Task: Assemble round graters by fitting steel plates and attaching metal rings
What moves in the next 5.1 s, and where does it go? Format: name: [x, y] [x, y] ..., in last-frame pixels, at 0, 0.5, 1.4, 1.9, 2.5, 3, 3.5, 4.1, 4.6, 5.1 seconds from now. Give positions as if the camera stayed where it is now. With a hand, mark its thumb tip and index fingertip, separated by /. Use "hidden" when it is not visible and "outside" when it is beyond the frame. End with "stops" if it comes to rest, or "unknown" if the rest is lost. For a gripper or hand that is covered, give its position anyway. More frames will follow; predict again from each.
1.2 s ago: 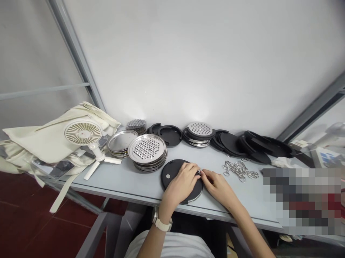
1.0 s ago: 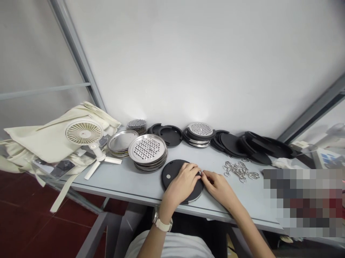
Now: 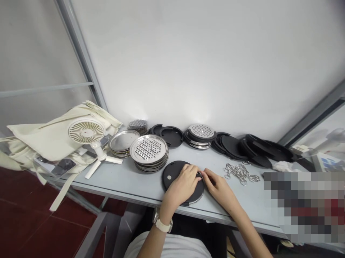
right hand: [202, 173]/[204, 182] [202, 175]/[202, 184] [201, 175]/[203, 183] [201, 175]/[204, 185] [202, 176]/[203, 183] [202, 176]/[205, 182] [205, 172]/[203, 176] [208, 170]/[203, 169] stops

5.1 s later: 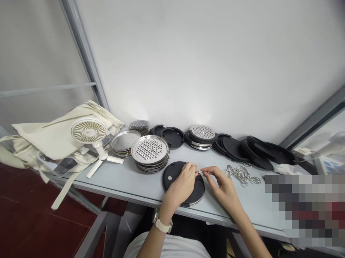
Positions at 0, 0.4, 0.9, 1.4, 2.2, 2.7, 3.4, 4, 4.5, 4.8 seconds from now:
small metal ring: [199, 172] [199, 172] [202, 175] stops
right hand: [206, 174]/[202, 172] [206, 175]/[202, 175] [206, 175]/[207, 181] [205, 180]/[208, 185] [203, 179]/[209, 186] [204, 176]/[204, 183] [203, 178]/[207, 190] [203, 178]/[209, 189] stops

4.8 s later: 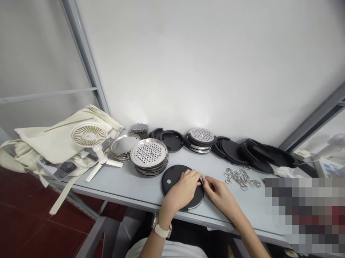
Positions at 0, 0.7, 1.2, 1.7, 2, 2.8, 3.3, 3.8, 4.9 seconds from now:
left hand: [200, 183]/[204, 184] [198, 182]/[205, 179] [199, 182]/[205, 180] [198, 182]/[205, 182] [199, 183]/[205, 182] [196, 181]/[204, 181] [196, 183]/[199, 179] [197, 184]/[195, 183] [197, 183]/[196, 183]
right hand: [203, 180]/[210, 191] [201, 180]/[203, 190] [202, 179]/[203, 188] [202, 179]/[205, 188] [202, 180]/[204, 189] [207, 176]/[212, 187] [203, 178]/[202, 182] stops

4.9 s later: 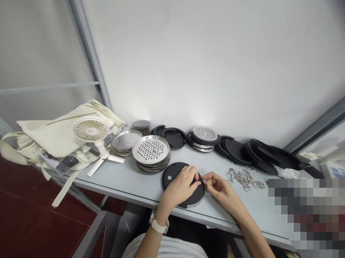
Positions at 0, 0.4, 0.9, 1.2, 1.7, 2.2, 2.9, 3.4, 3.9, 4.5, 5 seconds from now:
left hand: [199, 182]/[198, 182] [200, 183]/[199, 182] [200, 183]/[199, 182] [200, 183]/[199, 181] [200, 183]/[199, 181] [200, 182]/[206, 178] [201, 181]/[204, 179] [201, 182]/[202, 179] stops

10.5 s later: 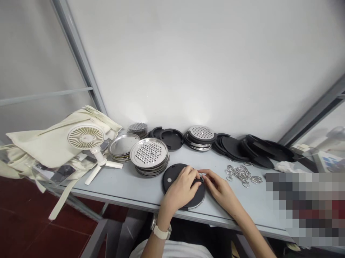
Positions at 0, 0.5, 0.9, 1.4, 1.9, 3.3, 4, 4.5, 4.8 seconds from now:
left hand: [200, 183]/[202, 181] [202, 185]/[203, 182] [201, 183]/[202, 180] [200, 180]/[203, 173] [200, 180]/[204, 176] stops
right hand: [205, 176]/[198, 172] [204, 177]/[199, 176] [203, 177]/[201, 180] [204, 179]/[201, 179] [204, 180]/[205, 182] [204, 177]/[206, 184] [204, 176]/[204, 183] [203, 178]/[205, 185] [203, 177]/[206, 186]

